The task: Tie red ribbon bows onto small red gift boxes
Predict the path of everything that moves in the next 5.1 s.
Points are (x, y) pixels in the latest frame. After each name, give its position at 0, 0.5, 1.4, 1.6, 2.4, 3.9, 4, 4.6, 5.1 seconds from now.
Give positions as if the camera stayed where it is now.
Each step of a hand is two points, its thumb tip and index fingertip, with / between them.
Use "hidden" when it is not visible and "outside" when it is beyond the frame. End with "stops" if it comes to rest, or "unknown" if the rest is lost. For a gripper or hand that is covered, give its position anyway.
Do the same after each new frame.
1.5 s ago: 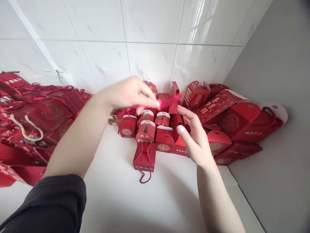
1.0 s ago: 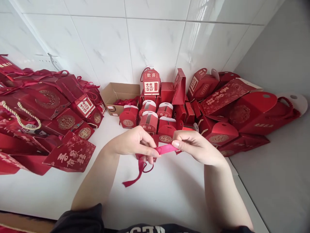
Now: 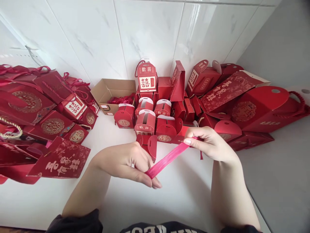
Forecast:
red satin ribbon: (168, 159) (163, 164) (160, 169) (160, 177) (163, 168) (157, 165) (157, 167) (160, 154) (168, 157)
left hand: (152, 188)/(163, 194) (152, 176)/(152, 182) (159, 168)/(148, 174) (153, 172)/(138, 176) (164, 170)/(171, 178) (159, 162)/(148, 161) (155, 167)/(145, 165) (127, 152)/(126, 148) (157, 165)/(153, 165)
right hand: (184, 141)/(192, 148) (188, 154)/(184, 155) (160, 177)/(158, 178) (171, 196)/(165, 196) (176, 162)/(185, 170) (157, 168)/(153, 176) (161, 174)/(154, 181) (189, 166)/(193, 178) (183, 160)/(188, 164)

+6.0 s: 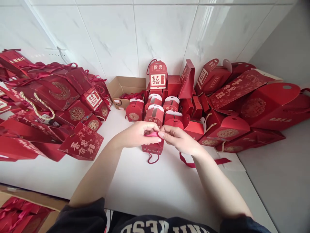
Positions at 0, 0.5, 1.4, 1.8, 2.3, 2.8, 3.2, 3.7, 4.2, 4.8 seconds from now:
red satin ribbon: (189, 164) (187, 158) (186, 154) (184, 154) (181, 152) (199, 153) (199, 153) (164, 139) (151, 127) (157, 130)
small red gift box with cord handle: (153, 145) (154, 141) (154, 140) (154, 140) (156, 142) (153, 142) (153, 143) (154, 142) (156, 140) (158, 142)
left hand: (160, 138)/(157, 139) (154, 137)/(153, 137) (155, 135)/(155, 134) (156, 132)/(153, 136) (157, 137)/(157, 127) (146, 129)/(146, 134) (148, 130)/(149, 133) (143, 120)/(141, 125) (128, 108)/(130, 114) (124, 80)/(125, 91)
right hand: (159, 134)/(164, 141) (166, 128)/(172, 136) (167, 129)/(172, 136) (164, 128)/(161, 129) (161, 131)/(161, 137) (153, 132)/(159, 142) (152, 133)/(160, 143) (160, 129)/(158, 133) unknown

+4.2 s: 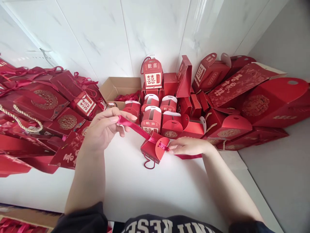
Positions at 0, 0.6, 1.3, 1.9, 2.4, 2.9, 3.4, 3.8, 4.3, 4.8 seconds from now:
red satin ribbon: (148, 136) (154, 142) (175, 128) (173, 126) (176, 129) (175, 127) (175, 126) (173, 126) (187, 123) (188, 125)
small red gift box with cord handle: (155, 148) (157, 153) (161, 161) (160, 160) (160, 160) (160, 160) (160, 160) (160, 160) (174, 162) (169, 159)
left hand: (121, 117)/(124, 123) (110, 91)/(113, 103) (180, 107)/(175, 104) (195, 109)/(174, 100) (193, 110)/(175, 125) (193, 111)/(187, 118) (192, 109)/(189, 110) (191, 106)/(187, 106) (172, 161)/(184, 147) (170, 158)/(172, 151)

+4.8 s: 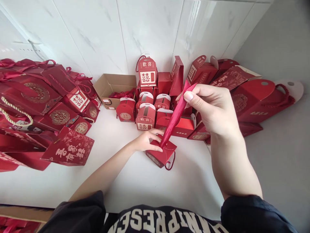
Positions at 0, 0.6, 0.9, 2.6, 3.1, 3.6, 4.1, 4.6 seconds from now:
red satin ribbon: (175, 116) (175, 117) (182, 119) (130, 160) (144, 145) (154, 143) (168, 146) (148, 155)
left hand: (162, 152)/(164, 145) (164, 150)/(165, 147) (163, 152)/(164, 152) (161, 148)/(165, 148) (161, 148)/(158, 146) (162, 152)/(162, 150) (159, 150)/(164, 152) (161, 147)/(161, 148)
right hand: (185, 92)/(185, 107) (183, 95)/(184, 108) (197, 93)/(196, 109) (150, 156)/(151, 152) (155, 138)/(158, 142) (158, 130)/(156, 131) (189, 142)/(191, 148) (161, 152)/(155, 148)

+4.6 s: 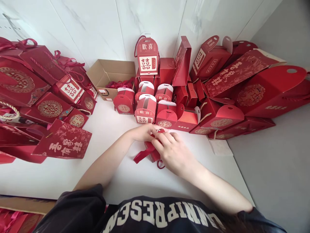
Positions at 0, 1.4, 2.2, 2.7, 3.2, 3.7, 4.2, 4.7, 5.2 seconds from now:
red satin ribbon: (147, 151) (151, 150) (156, 148) (156, 145) (154, 144) (154, 147) (159, 149) (151, 152) (165, 147)
small red gift box with cord handle: (156, 150) (157, 150) (158, 152) (157, 152) (155, 153) (155, 154) (155, 154) (154, 156) (156, 155)
left hand: (161, 143)/(161, 143) (156, 142)/(159, 145) (156, 142)/(163, 147) (156, 142)/(157, 142) (155, 143)/(158, 139) (156, 146)/(161, 147) (154, 146)/(159, 149) (153, 146)/(152, 151) (161, 149)/(158, 153)
right hand: (161, 148)/(155, 144) (170, 146)/(163, 145) (165, 148)/(172, 150) (164, 148)/(171, 153) (157, 138)/(162, 145) (152, 136)/(161, 144) (180, 178)/(183, 178) (154, 148)/(150, 149) (174, 127)/(178, 127)

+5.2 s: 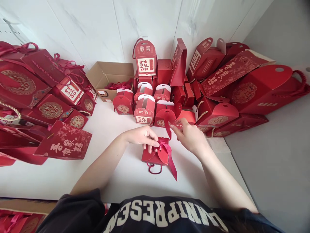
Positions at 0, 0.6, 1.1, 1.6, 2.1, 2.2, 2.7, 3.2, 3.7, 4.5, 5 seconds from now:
red satin ribbon: (165, 145) (165, 145) (164, 149) (150, 136) (158, 142) (159, 142) (159, 142) (161, 142) (160, 145) stops
left hand: (161, 146)/(157, 151) (162, 143)/(159, 148) (160, 146)/(155, 152) (163, 145)/(160, 149) (165, 143)/(163, 149) (164, 143)/(163, 148) (165, 144)/(165, 150) (165, 143)/(163, 150) (165, 142)/(164, 150) (165, 143)/(156, 145) (164, 148)/(156, 149)
right hand: (173, 125)/(177, 126) (169, 147)/(172, 155) (150, 138)/(153, 147) (142, 128)/(138, 127) (172, 150)/(162, 140) (171, 150)/(163, 140) (165, 150)/(167, 149) (168, 141)/(173, 142) (171, 147)/(163, 148) (171, 144)/(173, 148) (168, 147)/(166, 149)

